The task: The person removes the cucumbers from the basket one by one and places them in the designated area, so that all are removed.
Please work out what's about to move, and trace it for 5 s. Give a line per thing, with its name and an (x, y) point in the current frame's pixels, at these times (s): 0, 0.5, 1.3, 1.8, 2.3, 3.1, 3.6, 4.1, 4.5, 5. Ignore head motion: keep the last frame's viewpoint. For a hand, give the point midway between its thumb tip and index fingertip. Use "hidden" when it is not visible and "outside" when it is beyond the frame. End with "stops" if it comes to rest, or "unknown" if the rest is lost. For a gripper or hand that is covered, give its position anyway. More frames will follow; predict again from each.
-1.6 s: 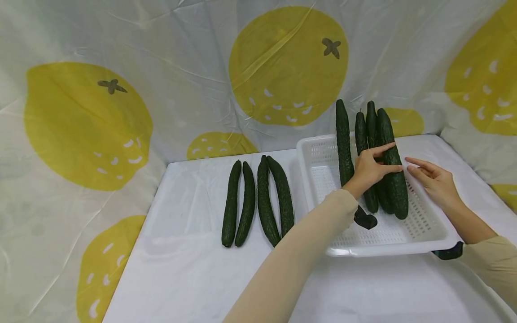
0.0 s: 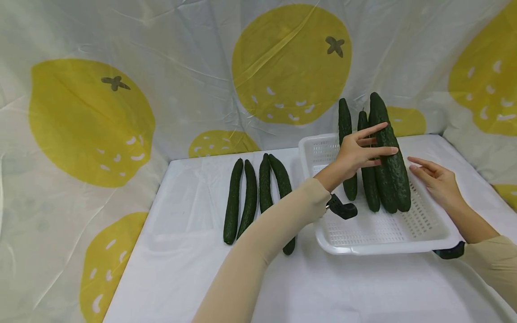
dark green cucumber: (391, 153) (383, 152) (346, 153) (318, 154) (292, 157) (253, 164) (234, 168) (223, 174) (216, 181) (212, 191)
left hand: (386, 136) (377, 133) (342, 136) (312, 137) (286, 141) (247, 150) (228, 157) (218, 164) (210, 171) (207, 182)

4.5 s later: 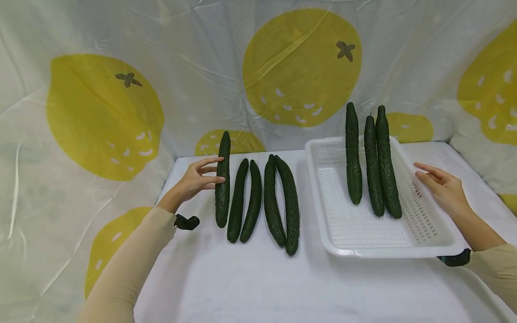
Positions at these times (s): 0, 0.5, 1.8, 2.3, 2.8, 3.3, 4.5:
dark green cucumber: (223, 179) (218, 189) (222, 200) stops
left hand: (217, 169) (214, 180) (219, 190) (219, 191) (218, 187) (226, 161) (302, 125)

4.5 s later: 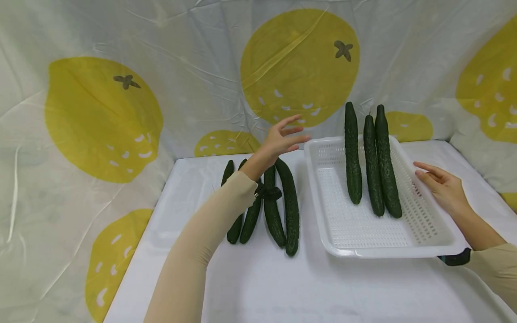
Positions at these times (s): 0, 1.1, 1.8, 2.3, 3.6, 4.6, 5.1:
dark green cucumber: (352, 153) (352, 153) (352, 153) (353, 154) (359, 152) (365, 151) (359, 148)
left hand: (301, 125) (354, 135) (355, 139) (355, 140) (358, 139) (361, 134) (354, 130)

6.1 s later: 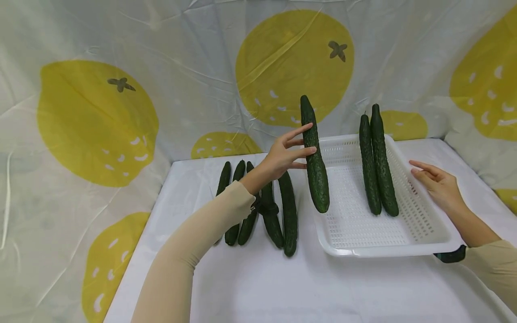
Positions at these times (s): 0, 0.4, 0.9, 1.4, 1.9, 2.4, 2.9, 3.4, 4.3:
dark green cucumber: (313, 154) (300, 158) (283, 164) (270, 170) (255, 173) (239, 177) (221, 181) (208, 184) (201, 195)
left hand: (308, 136) (294, 140) (277, 147) (263, 153) (248, 157) (234, 162) (213, 166) (202, 171) (197, 183)

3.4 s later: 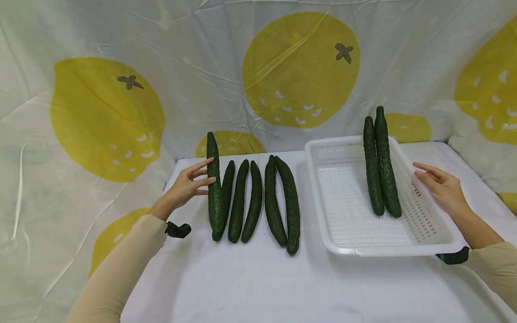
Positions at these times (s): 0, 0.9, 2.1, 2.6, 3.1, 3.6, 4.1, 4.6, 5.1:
dark green cucumber: (214, 182) (206, 193) (205, 198) (207, 198) stops
left hand: (207, 169) (202, 181) (202, 186) (204, 187) (205, 187) (208, 168) (233, 148) (281, 136) (322, 129)

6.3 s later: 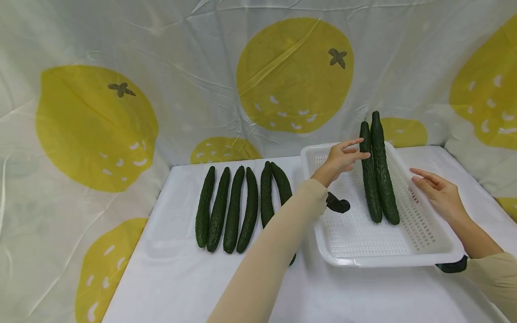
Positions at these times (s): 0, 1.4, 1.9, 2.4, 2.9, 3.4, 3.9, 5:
dark green cucumber: (368, 172) (368, 172) (369, 172) (371, 170) (375, 167) (378, 162) (368, 158) (346, 161)
left hand: (363, 147) (370, 156) (370, 155) (371, 153) (375, 148) (377, 142) (365, 136) (343, 137)

